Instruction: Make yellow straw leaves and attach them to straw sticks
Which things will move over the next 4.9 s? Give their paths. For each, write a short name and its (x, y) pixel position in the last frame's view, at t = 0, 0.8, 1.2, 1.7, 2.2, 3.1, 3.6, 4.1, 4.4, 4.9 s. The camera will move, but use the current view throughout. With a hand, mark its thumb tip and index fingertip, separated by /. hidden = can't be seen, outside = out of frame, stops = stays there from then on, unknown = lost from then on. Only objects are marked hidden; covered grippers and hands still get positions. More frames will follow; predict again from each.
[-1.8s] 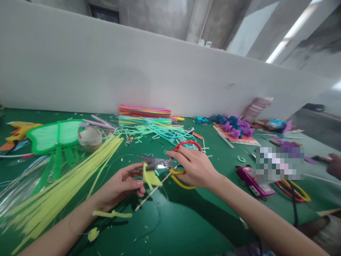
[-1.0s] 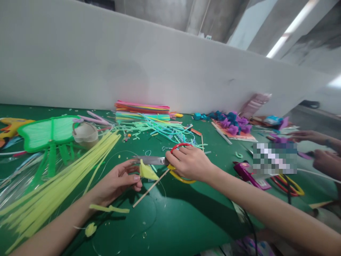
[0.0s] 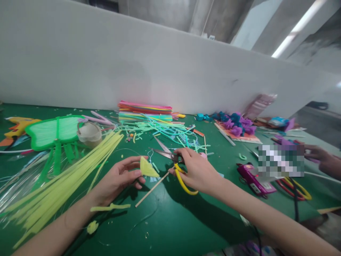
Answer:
scissors with red and yellow handles: (175, 160) (166, 182) stops
dark stem with yellow leaves: (122, 197) (123, 204) (123, 205) (122, 203) (121, 196) (117, 185) (122, 186) (131, 181) (134, 181) (134, 191)
left hand: (144, 172)/(147, 160) (148, 182)/(150, 178) (149, 182)/(150, 179) (147, 178)/(148, 177) (143, 171)/(141, 169) (134, 157)/(131, 160) (132, 157)/(130, 156) (126, 152)/(121, 147) (133, 153)/(126, 149) (123, 147)/(124, 150)
right hand: (171, 170)/(175, 155) (150, 164)/(149, 167) (150, 168)/(150, 168) (145, 164)/(147, 168) (149, 146)/(148, 163) (119, 200)/(121, 189) (124, 207)/(123, 205) (151, 153)/(131, 170) (144, 161)/(137, 150) (144, 163)/(135, 164)

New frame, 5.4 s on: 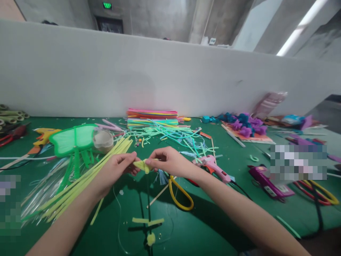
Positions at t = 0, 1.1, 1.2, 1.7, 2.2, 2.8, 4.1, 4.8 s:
dark stem with yellow leaves: (149, 203) (148, 212) (148, 211) (148, 210) (150, 206) (151, 212) (148, 214) (150, 200)
left hand: (139, 154)/(142, 163) (144, 172)/(139, 178) (143, 169)/(139, 176) (143, 169)/(137, 176) (148, 162)/(147, 162) (144, 161)/(140, 162) (146, 171)/(145, 175) (144, 163)/(144, 167)
right hand: (146, 163)/(148, 167) (143, 170)/(149, 175) (143, 170)/(150, 174) (144, 166)/(153, 173) (161, 158)/(166, 170) (162, 164)/(157, 161) (159, 178)/(156, 168) (225, 168)/(226, 171)

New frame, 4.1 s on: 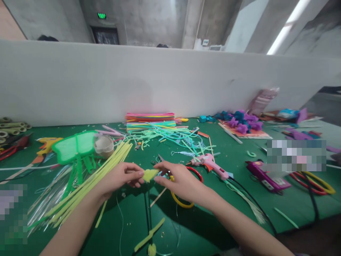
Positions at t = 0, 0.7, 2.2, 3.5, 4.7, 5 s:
scissors with red and yellow handles: (178, 178) (178, 178) (180, 157) (181, 153) stops
dark stem with yellow leaves: (149, 213) (152, 200) (153, 200) stops
long yellow pipe cleaner: hidden hidden hidden (130, 152) (173, 148) (169, 153)
pink glue gun: (210, 163) (215, 159) (217, 155) stops
left hand: (146, 172)/(145, 176) (144, 165)/(144, 169) (141, 163)/(142, 164) (125, 157)/(125, 158) (138, 163)/(136, 169) (137, 177)/(138, 172)
right hand: (158, 178)/(155, 169) (222, 165)/(223, 168) (158, 161)/(159, 160) (136, 152)/(136, 151) (167, 146)/(166, 160) (160, 160)/(162, 159)

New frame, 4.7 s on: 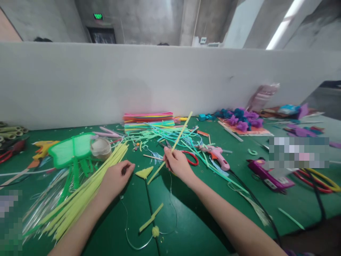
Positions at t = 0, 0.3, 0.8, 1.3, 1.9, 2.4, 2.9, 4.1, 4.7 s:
dark stem with yellow leaves: (151, 206) (151, 206) (151, 206) (151, 206) (151, 206) (156, 206) (155, 202) (162, 197) (161, 197)
long yellow pipe cleaner: (172, 149) (167, 154) (166, 158) (165, 158) (161, 158) (161, 160) (158, 158) (169, 156) (166, 153)
left hand: (135, 166)/(133, 172) (134, 180)/(136, 175) (145, 193)/(141, 186) (138, 190)/(139, 191) (141, 171)/(140, 175) (146, 172)/(144, 172) (144, 170)/(145, 176) (160, 163)/(160, 166) (153, 167)/(156, 167)
right hand: (165, 148)/(164, 162) (159, 162)/(161, 160) (158, 167)/(161, 163) (160, 158)/(162, 167) (158, 161)/(160, 170) (157, 169)/(152, 161) (157, 167)/(155, 166) (166, 166)/(164, 165) (162, 165)/(161, 158)

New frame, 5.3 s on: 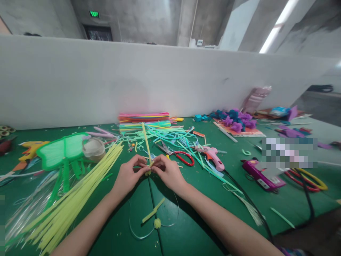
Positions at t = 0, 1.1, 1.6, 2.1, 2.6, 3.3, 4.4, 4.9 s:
dark stem with yellow leaves: (153, 199) (152, 200) (149, 193) (151, 190) (160, 198) (160, 210) (152, 210) (147, 216)
long yellow pipe cleaner: (149, 151) (120, 191) (115, 171) (114, 168) (118, 171) (123, 167) hidden hidden
left hand: (150, 167)/(147, 163) (147, 174)/(142, 177) (140, 169)/(136, 163) (139, 167)/(133, 162) (144, 167)/(143, 159) (148, 170)/(146, 165) (156, 180)/(158, 168) (150, 182)/(145, 177)
right hand: (152, 168)/(152, 164) (152, 166)/(154, 168) (161, 162)/(162, 164) (161, 158)/(163, 159) (151, 183)/(149, 158) (157, 181)/(148, 170) (155, 177)/(150, 165) (156, 172)/(155, 168)

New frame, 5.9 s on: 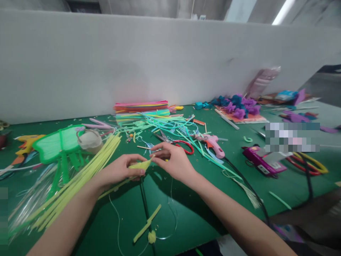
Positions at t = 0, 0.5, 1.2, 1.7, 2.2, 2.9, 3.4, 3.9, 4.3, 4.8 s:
dark stem with yellow leaves: (145, 206) (144, 208) (146, 209) (147, 208) (151, 201) (150, 204) (146, 202) (149, 203) (146, 209) (145, 200)
long yellow pipe cleaner: (118, 187) (115, 190) (114, 191) (107, 196) (110, 191) (127, 163) (119, 167) (121, 178) (113, 156) (122, 152)
left hand: (148, 172)/(148, 167) (146, 174)/(146, 172) (150, 174)/(148, 173) (130, 182)/(135, 168) (107, 200)/(101, 202) (129, 168)/(127, 173) (119, 175)/(127, 164) (105, 177)/(102, 182) (98, 147)/(90, 155) (126, 148)/(132, 161)
right hand: (153, 159)/(151, 151) (148, 163)/(142, 157) (144, 164)/(152, 168) (147, 161)/(152, 167) (152, 157)/(155, 164) (147, 161)/(153, 169) (150, 158)/(153, 165) (152, 156)/(156, 163) (151, 161)/(154, 169) (150, 156)/(154, 163)

